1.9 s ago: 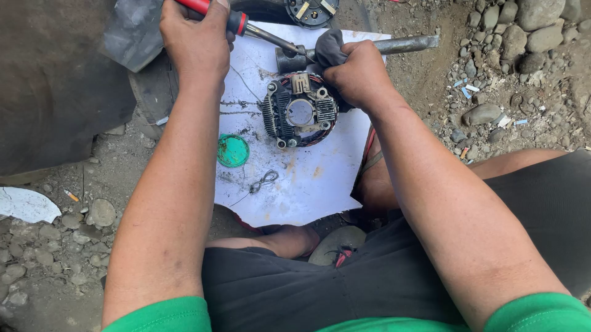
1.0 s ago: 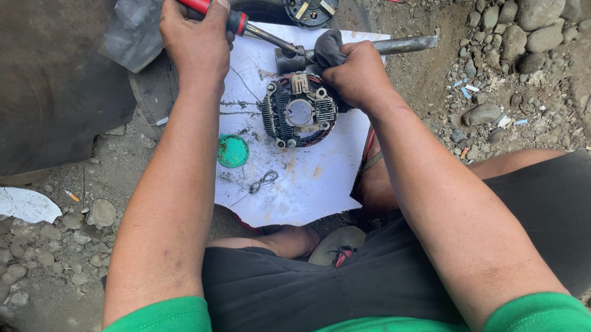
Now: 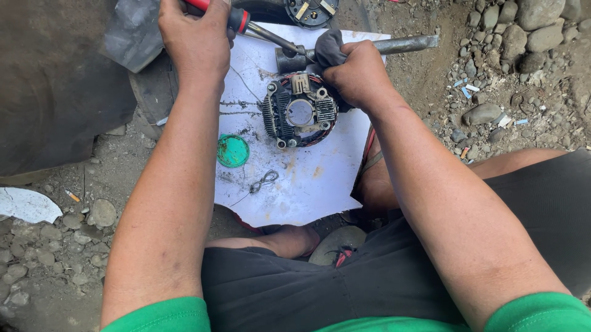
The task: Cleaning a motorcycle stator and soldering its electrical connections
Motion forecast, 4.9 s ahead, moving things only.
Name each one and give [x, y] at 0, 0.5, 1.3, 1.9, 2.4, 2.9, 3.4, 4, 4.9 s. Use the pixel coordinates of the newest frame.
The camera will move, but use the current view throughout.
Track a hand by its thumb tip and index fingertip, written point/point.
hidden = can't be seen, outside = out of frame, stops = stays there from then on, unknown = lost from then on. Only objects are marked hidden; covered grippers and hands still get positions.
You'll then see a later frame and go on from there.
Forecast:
red-handled soldering iron: [224, 14] [222, 17] [219, 21] [221, 20] [202, 3] [3, 90] outside [108, 134] [91, 131]
dark gray rag wrapped around a small part: [330, 49] [329, 48] [329, 48] [329, 48] [333, 45] [368, 98] [289, 194] [346, 117] [323, 139]
left hand: outside/[205, 0] outside/[202, 12] [216, 1]/[199, 21] outside/[201, 20] outside/[178, 1] outside outside [119, 130]/[80, 127] [109, 129]/[70, 126]
right hand: [328, 78]/[329, 75] [328, 77]/[333, 76] [328, 76]/[334, 75] [328, 76]/[335, 76] [331, 75]/[327, 70] [363, 138]/[362, 131] [298, 218]/[304, 223] [331, 141]/[339, 146] [310, 165]/[322, 169]

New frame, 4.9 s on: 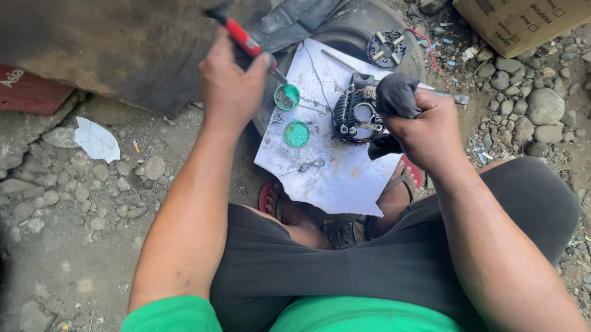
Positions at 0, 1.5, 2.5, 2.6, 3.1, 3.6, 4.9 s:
left hand: [267, 58]/[251, 47] [259, 45]/[245, 38] stops

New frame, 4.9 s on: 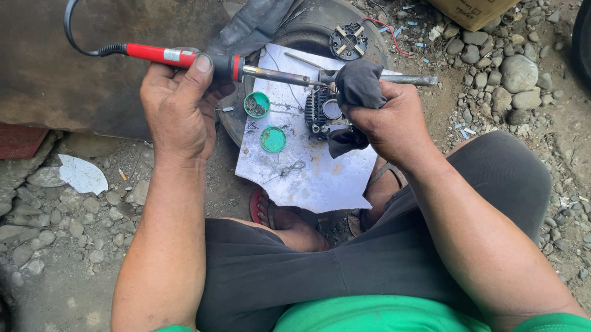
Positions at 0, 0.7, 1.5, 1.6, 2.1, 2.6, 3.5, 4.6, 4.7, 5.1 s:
red-handled soldering iron: [213, 65] [214, 64] [214, 63] [214, 63] [213, 65] [214, 67] [215, 66] [206, 67] [210, 76] [228, 83]
left hand: [204, 62]/[192, 57] [204, 61]/[194, 56] [205, 60]/[194, 56] [205, 60]/[194, 55] [205, 63]/[194, 56] [207, 69]/[192, 50] [209, 69]/[192, 47] [206, 62]/[186, 50] [214, 74]/[199, 62] [235, 84]/[221, 76]

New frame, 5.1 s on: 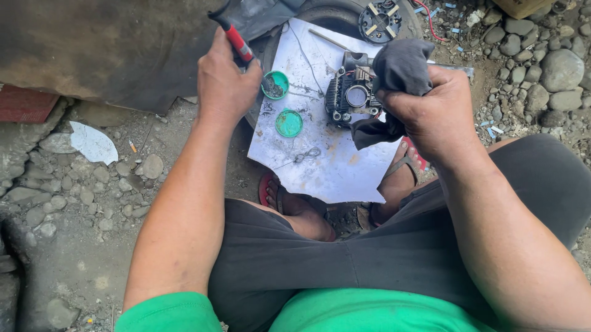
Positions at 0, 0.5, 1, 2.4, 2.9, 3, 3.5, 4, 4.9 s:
red-handled soldering iron: [248, 58] [253, 61] [231, 38] [230, 35] stops
left hand: [256, 60]/[242, 50] [259, 64]/[245, 55] [237, 38]/[219, 19] [222, 36]/[204, 15] [220, 35]/[199, 16] [219, 36]/[202, 14] [218, 33]/[206, 15] stops
right hand: [378, 96]/[392, 100] [379, 98]/[392, 100] [380, 96]/[380, 91] [372, 95]/[384, 97] [372, 96]/[384, 98] [372, 96]/[389, 101] [372, 95]/[381, 97] [373, 95]/[379, 93] [371, 95]/[375, 91]

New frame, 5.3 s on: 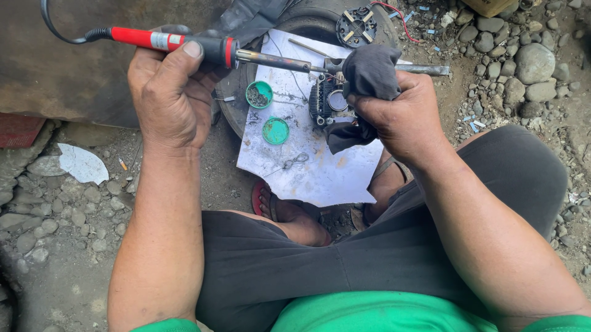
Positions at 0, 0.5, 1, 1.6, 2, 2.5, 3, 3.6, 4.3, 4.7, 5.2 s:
left hand: [193, 47]/[183, 43] [194, 47]/[184, 43] [193, 47]/[184, 36] [194, 46]/[186, 42] [193, 46]/[183, 32] [193, 45]/[183, 41] [196, 47]/[186, 36] [197, 45]/[185, 41] [195, 47]/[185, 30] [195, 46]/[184, 31] [196, 45]/[185, 39]
right hand: [349, 99]/[350, 94] [350, 98]/[353, 94] [351, 99]/[354, 97] [350, 99]/[353, 95] [349, 99]/[356, 99] stops

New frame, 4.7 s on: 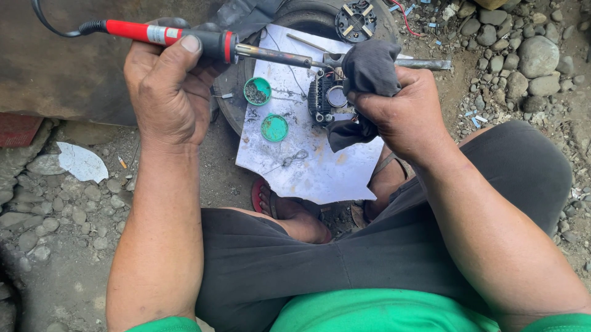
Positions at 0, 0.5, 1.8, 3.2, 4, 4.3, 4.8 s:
left hand: [190, 43]/[178, 27] [190, 41]/[179, 36] [190, 43]/[179, 28] [190, 42]/[180, 31] [192, 42]/[180, 36] stops

